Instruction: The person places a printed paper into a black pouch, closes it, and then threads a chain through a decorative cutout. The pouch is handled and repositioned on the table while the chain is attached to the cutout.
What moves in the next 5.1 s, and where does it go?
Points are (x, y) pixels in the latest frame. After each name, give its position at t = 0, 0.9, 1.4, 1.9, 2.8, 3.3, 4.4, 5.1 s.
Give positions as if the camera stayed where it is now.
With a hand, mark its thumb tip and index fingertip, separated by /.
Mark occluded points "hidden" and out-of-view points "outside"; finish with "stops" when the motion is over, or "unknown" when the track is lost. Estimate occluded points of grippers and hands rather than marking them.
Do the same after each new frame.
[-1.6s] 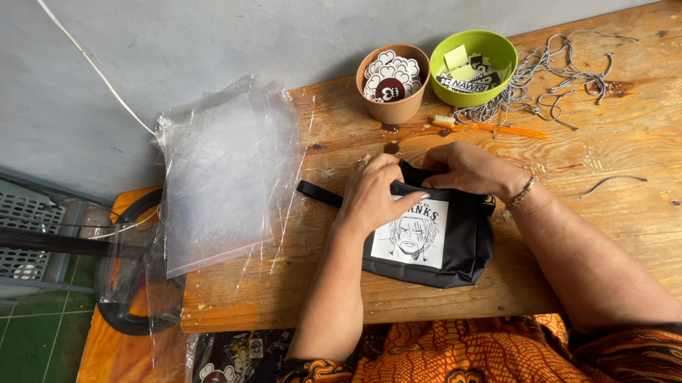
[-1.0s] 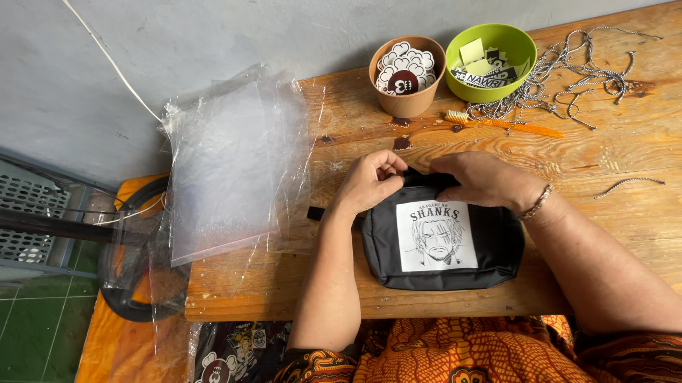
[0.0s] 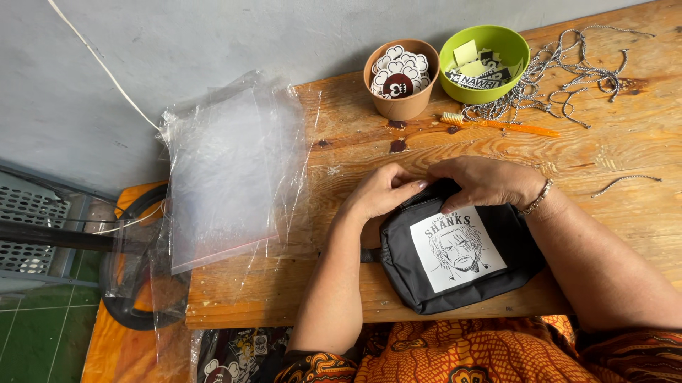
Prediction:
black pouch with printed portrait: (458, 245) (462, 248) (457, 241) (445, 226) (441, 225) (444, 231) (445, 219) (445, 227)
left hand: (429, 186)/(416, 182) (411, 201)/(411, 188) (433, 204)/(416, 194) (410, 193)/(410, 185) (409, 190)/(401, 191) (422, 195)/(401, 193) (433, 184)/(402, 181) (434, 187)/(412, 181)
right hand: (442, 209)/(428, 190) (441, 207)/(435, 187) (430, 198)/(439, 189) (433, 191)/(436, 172) (428, 180)/(446, 181) (433, 184)/(449, 187) (434, 192)/(432, 165) (435, 194)/(437, 179)

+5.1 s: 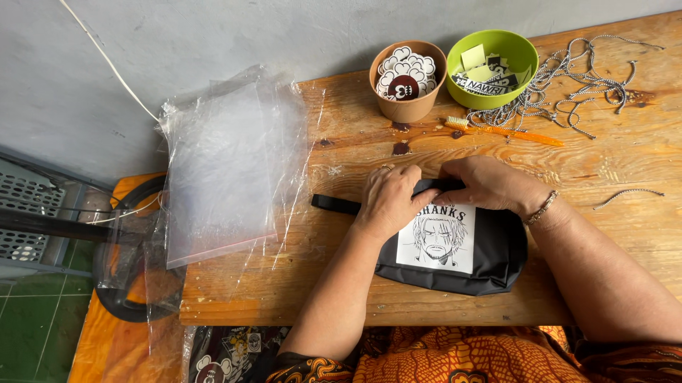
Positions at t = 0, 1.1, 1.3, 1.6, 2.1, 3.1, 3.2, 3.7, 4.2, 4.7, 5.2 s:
black pouch with printed portrait: (445, 234) (441, 216) (450, 220) (456, 227) (450, 221) (433, 212) (433, 212) (427, 208) stops
left hand: (435, 194)/(413, 187) (406, 181)/(394, 172) (413, 184)/(404, 177) (415, 190)/(411, 182) (413, 171)/(402, 172) (389, 167)/(377, 142) (409, 169)/(396, 140) (437, 186)/(420, 159) (435, 192)/(422, 159) (438, 190)/(423, 160) (418, 183)/(389, 153)
right hand: (436, 200)/(438, 186) (436, 171)/(445, 170) (432, 185)/(449, 181) (430, 192)/(446, 186) (434, 179)/(450, 172) (427, 160)/(441, 163) (427, 162)/(439, 164) (443, 152)/(447, 150) (442, 154)/(448, 150) (424, 197)/(448, 160) (428, 204)/(449, 161)

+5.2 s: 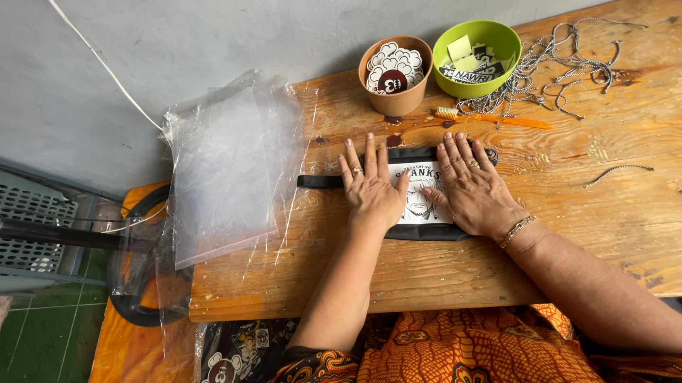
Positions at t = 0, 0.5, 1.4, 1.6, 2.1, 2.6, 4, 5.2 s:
black pouch with printed portrait: (422, 194) (424, 193) (423, 194) (423, 195) (419, 185) (416, 188) (420, 150) (412, 167)
left hand: (410, 171)/(381, 144) (417, 175)/(399, 153) (436, 190)/(426, 163) (418, 184)/(398, 158) (392, 182)/(379, 151) (401, 179)/(381, 152) (345, 172)/(342, 163) (418, 208)/(425, 179)
right hand: (421, 192)/(440, 149) (433, 192)/(440, 147) (430, 193)/(438, 148) (427, 191)/(436, 148) (382, 224)/(398, 171) (437, 214)/(470, 158) (497, 150)/(499, 137) (455, 194)/(467, 188)

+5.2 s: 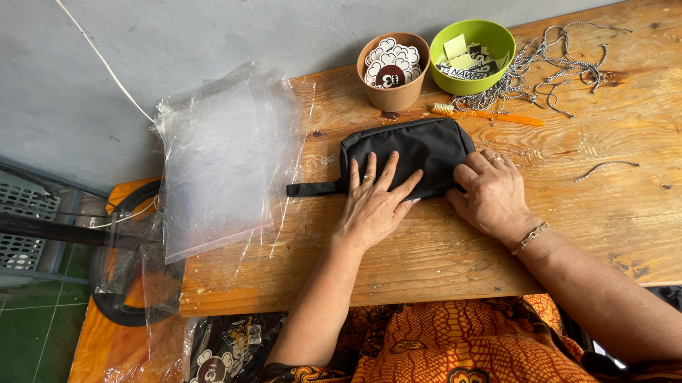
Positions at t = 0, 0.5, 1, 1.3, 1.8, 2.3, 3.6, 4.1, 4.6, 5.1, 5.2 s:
black pouch with printed portrait: (409, 161) (412, 166) (409, 172) stops
left hand: (415, 201)/(422, 173) (420, 212)/(423, 186) (401, 164)/(391, 142) (391, 184)/(387, 158) (391, 191)/(388, 161) (397, 183)/(389, 160) (399, 186)/(390, 162) (467, 157)/(439, 142) (392, 155)/(349, 135) (407, 160)/(369, 131) (441, 172)/(421, 147)
right hand: (451, 188)/(462, 182) (451, 198)/(447, 178) (425, 183)/(433, 142) (392, 195)/(393, 154) (412, 190)/(436, 147) (421, 184)/(441, 145) (422, 170)/(457, 132) (439, 174)/(464, 138) (433, 173)/(465, 136) (432, 173)/(463, 135) (438, 175)/(462, 135)

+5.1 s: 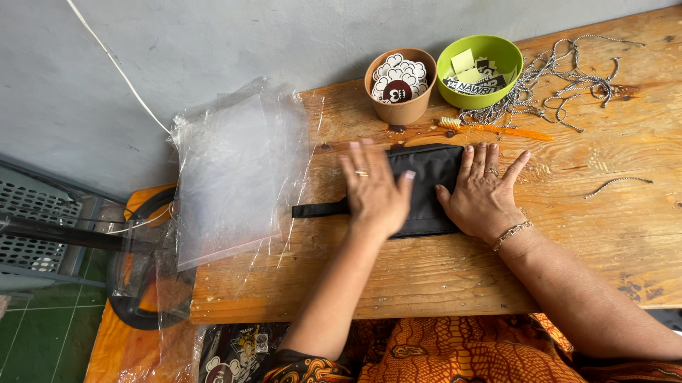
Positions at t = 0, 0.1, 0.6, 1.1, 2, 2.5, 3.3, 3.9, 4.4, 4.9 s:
black pouch with printed portrait: (420, 191) (419, 190) (419, 191) (418, 189) (419, 190) (433, 190) stops
left hand: (413, 174)/(375, 146) (446, 188)/(427, 162) (458, 189)/(438, 165) (451, 192)/(434, 167) (441, 194)/(422, 167) (408, 179)/(387, 153) (409, 183)/(399, 156) stops
right hand: (438, 187)/(469, 150) (444, 189)/(468, 150) (448, 188)/(470, 151) (445, 188)/(468, 150) (437, 186)/(469, 148) (454, 184)/(486, 145) (398, 219)/(425, 171) (387, 238)/(408, 187) (391, 230)/(411, 180) (396, 214)/(415, 168)

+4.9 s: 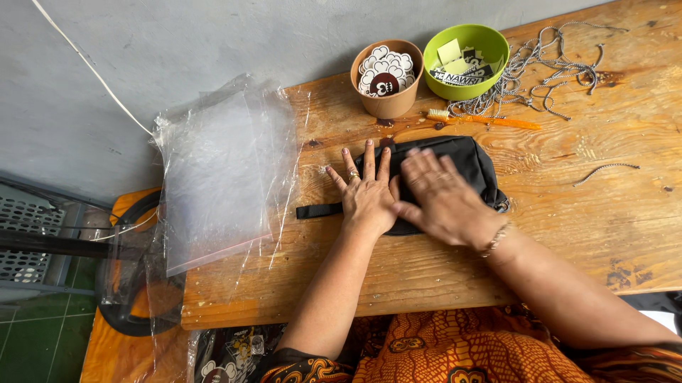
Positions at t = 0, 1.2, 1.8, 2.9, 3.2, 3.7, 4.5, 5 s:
left hand: (397, 180)/(386, 151) (464, 183)/(439, 156) (456, 178)/(429, 153) (434, 184)/(415, 158) (405, 166)/(375, 143) (406, 173)/(386, 143) (412, 184)/(399, 157) (411, 184)/(399, 158)
right hand: (387, 210)/(405, 163) (445, 202)/(441, 154) (436, 197)/(437, 153) (426, 195)/(439, 153) (423, 195)/(439, 151) (422, 193)/(437, 148) (386, 217)/(403, 167) (391, 222)/(408, 173)

